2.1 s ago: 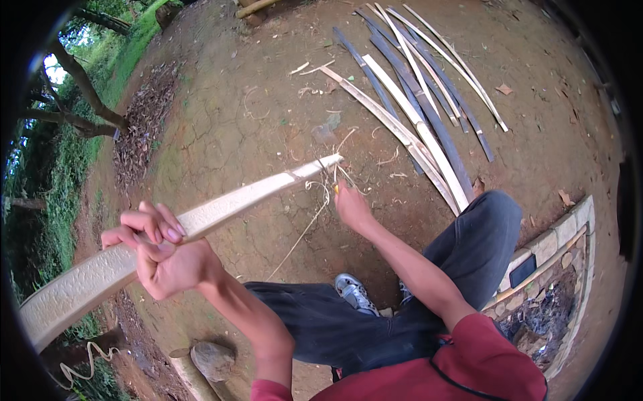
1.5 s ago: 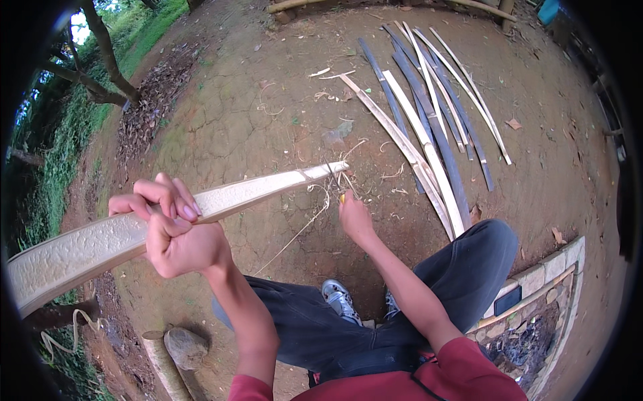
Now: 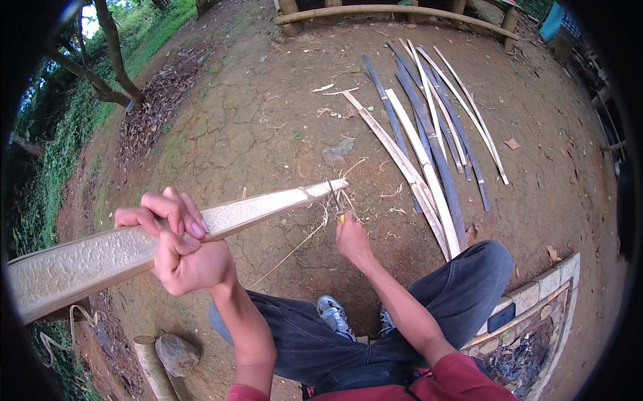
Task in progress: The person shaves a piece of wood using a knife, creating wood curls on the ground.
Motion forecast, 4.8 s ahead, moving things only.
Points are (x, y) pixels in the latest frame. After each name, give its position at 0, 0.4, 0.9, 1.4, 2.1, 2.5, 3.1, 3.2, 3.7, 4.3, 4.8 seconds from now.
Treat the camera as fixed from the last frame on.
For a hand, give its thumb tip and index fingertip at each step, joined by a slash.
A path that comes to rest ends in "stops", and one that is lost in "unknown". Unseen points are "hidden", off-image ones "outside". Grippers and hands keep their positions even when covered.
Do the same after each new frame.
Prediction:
long pale bamboo strip: (229, 217) (227, 213) (257, 209) (260, 212) (245, 217) (243, 211) (240, 213) (249, 213) (241, 217) (221, 215) (228, 216)
knife with yellow handle: (338, 208) (334, 211) (336, 212) (349, 208) (323, 201) (335, 195) (286, 215) (330, 208) (313, 216) (307, 212) (321, 212)
left hand: (184, 230)/(150, 222) (178, 224)/(149, 218) (174, 223)/(149, 223) (200, 229)/(165, 219) (162, 222)/(147, 225) (153, 207)/(146, 218) (148, 214)/(140, 222) (160, 211)/(150, 217) (161, 219)/(147, 225) (130, 212)/(131, 220) (137, 220)/(137, 223)
right hand: (341, 225)/(348, 220) (337, 224)/(344, 218) (336, 225)/(343, 221) (354, 217)/(359, 213) (324, 212)/(329, 209) (338, 204)/(339, 201) (311, 237)/(316, 231) (338, 225)/(342, 219) (320, 234)/(327, 226) (322, 234)/(324, 227) (329, 227)/(334, 221)

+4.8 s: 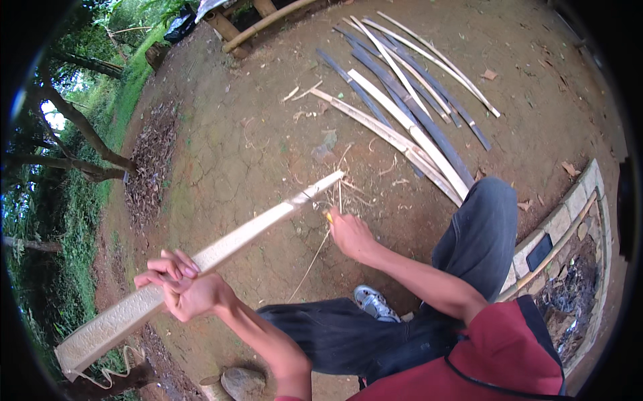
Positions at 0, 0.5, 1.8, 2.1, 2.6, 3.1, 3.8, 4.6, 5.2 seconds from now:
long pale bamboo strip: (226, 248) (221, 247) (229, 236) (236, 226) (236, 221) (233, 220) (226, 227) (231, 231) (228, 235)
knife with yellow handle: (321, 212) (304, 222) (333, 203) (351, 197) (353, 183) (351, 181) (313, 207) (309, 209) (288, 221)
left hand: (156, 274)/(156, 277) (144, 275)/(149, 280) (146, 268)/(155, 275) (150, 257)/(162, 268) (155, 257)/(155, 263) (153, 250)/(151, 259) (171, 273)/(143, 224) (180, 275)/(162, 268) (178, 281)/(160, 273)
right hand: (334, 223)/(337, 216) (317, 232)/(319, 224) (341, 213)/(343, 209) (355, 199)/(360, 198) (358, 187)/(359, 186) (356, 187)/(359, 187) (325, 220)/(329, 212) (323, 224)/(326, 217) (310, 239)/(315, 228)

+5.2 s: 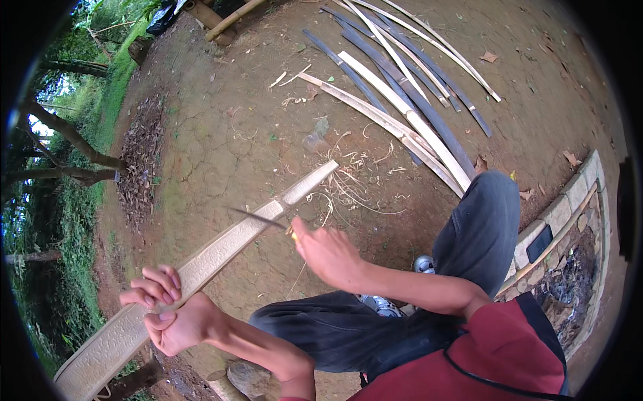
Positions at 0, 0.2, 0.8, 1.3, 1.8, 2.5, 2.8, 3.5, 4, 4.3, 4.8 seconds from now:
knife with yellow handle: (278, 225) (297, 210) (320, 208) (320, 201) (305, 204) (316, 190) (342, 174) (320, 197) (301, 212) (280, 228) (318, 205)
left hand: (167, 314)/(149, 305) (167, 318)/(154, 312) (175, 316)/(156, 308) (172, 317)/(148, 303) (176, 320)/(153, 308) (163, 321)/(146, 310) (161, 311)/(147, 306) (166, 314)/(149, 307) (160, 312)/(153, 311) (159, 315)/(155, 316) (170, 321)/(162, 323)
right hand: (303, 243)/(307, 230) (317, 223)/(323, 216) (329, 221)/(335, 213) (329, 215)/(332, 205) (317, 217)/(320, 210) (326, 199)/(330, 198) (351, 190)/(351, 186) (334, 203)/(334, 200) (321, 225)/(324, 219) (308, 241)/(311, 231) (334, 212)/(333, 206)

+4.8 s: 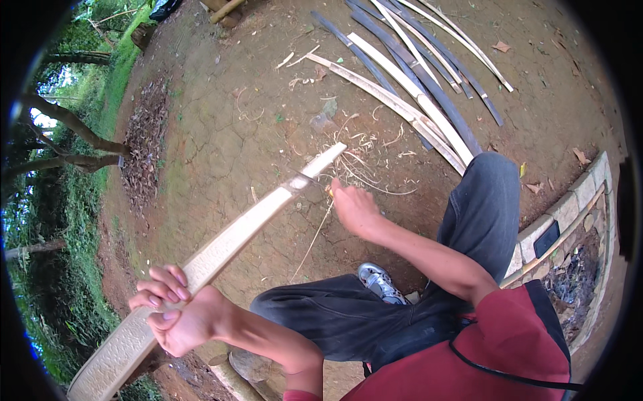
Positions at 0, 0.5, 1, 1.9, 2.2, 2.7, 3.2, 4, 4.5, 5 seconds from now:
long pale bamboo strip: (219, 252) (219, 247) (214, 256) (214, 245) (213, 247) (206, 247) (202, 246) (203, 241) (201, 237) (208, 235)
knife with yellow handle: (325, 187) (308, 197) (293, 219) (336, 172) (340, 171) (348, 161) (322, 185) (346, 173) (343, 163) (308, 198)
left hand: (165, 309)/(158, 312) (166, 305)/(155, 304) (166, 312)/(159, 312) (163, 299)/(158, 304) (159, 298)/(156, 303) (158, 293)/(154, 297) (152, 288)/(145, 290) (154, 291)/(142, 289) (151, 287)/(142, 286) (153, 285)/(145, 287)
right hand: (341, 195)/(340, 190) (323, 208)/(325, 201) (316, 228)/(316, 219) (345, 182)/(348, 175) (347, 186)/(352, 179) (356, 167)/(360, 163) (333, 197)/(336, 191) (351, 179)/(354, 175) (352, 176)/(353, 169) (318, 209)/(324, 202)

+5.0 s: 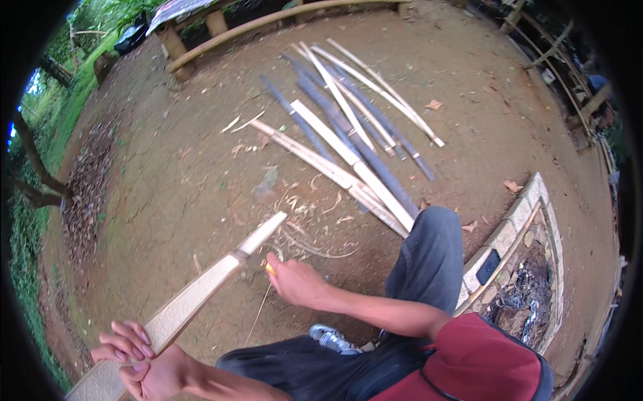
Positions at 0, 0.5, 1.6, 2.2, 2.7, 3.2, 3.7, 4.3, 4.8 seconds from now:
long pale bamboo strip: (183, 307) (179, 320) (189, 340) (210, 303) (180, 332) (187, 337) (192, 334) (185, 336) (187, 337)
knife with yellow handle: (263, 265) (273, 268) (237, 294) (302, 248) (255, 277) (234, 307) (260, 269) (246, 287) (251, 292)
left hand: (132, 358)/(121, 359) (140, 359)/(129, 361) (153, 377)/(148, 378) (138, 374)/(132, 371) (140, 376)/(134, 378) (148, 385)/(147, 388) (151, 378)/(144, 379) (136, 373)/(143, 380) (137, 370)/(144, 378)
right hand: (274, 275)/(278, 268) (284, 276)/(284, 263) (265, 308)/(266, 297) (307, 258)/(308, 253) (269, 290)/(270, 278) (264, 318)/(263, 304) (281, 282)/(282, 271) (265, 300)/(266, 290) (268, 299)/(271, 291)

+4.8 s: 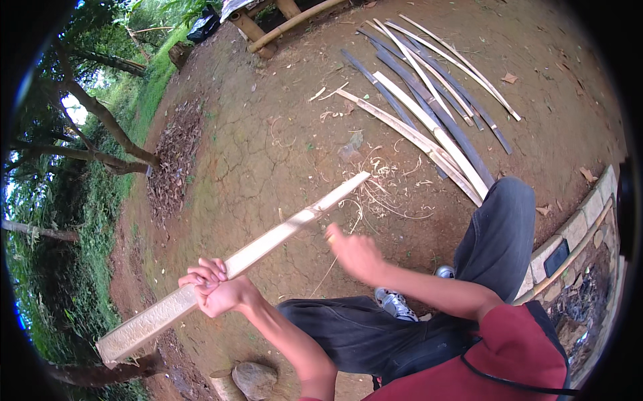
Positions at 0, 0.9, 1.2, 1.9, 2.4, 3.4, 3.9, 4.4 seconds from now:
long pale bamboo strip: (251, 253) (254, 251) (252, 250) (253, 237) (254, 230) (256, 224) (249, 223) (249, 223)
knife with yellow handle: (321, 234) (348, 213) (313, 231) (349, 205) (350, 206) (352, 202) (355, 199) (365, 197)
left hand: (195, 277)/(199, 284) (201, 273)/(206, 279) (196, 275)/(198, 280) (194, 267)/(196, 271) (197, 260)/(189, 264) (192, 251)/(191, 251) (193, 251)/(190, 252) (193, 256)/(183, 255)
right hand: (336, 242)/(340, 236) (356, 220)/(361, 213) (328, 244)/(332, 235) (356, 213)/(360, 210) (356, 221)/(361, 216) (357, 207)/(362, 202) (360, 207)/(366, 205) (370, 206)/(375, 203)

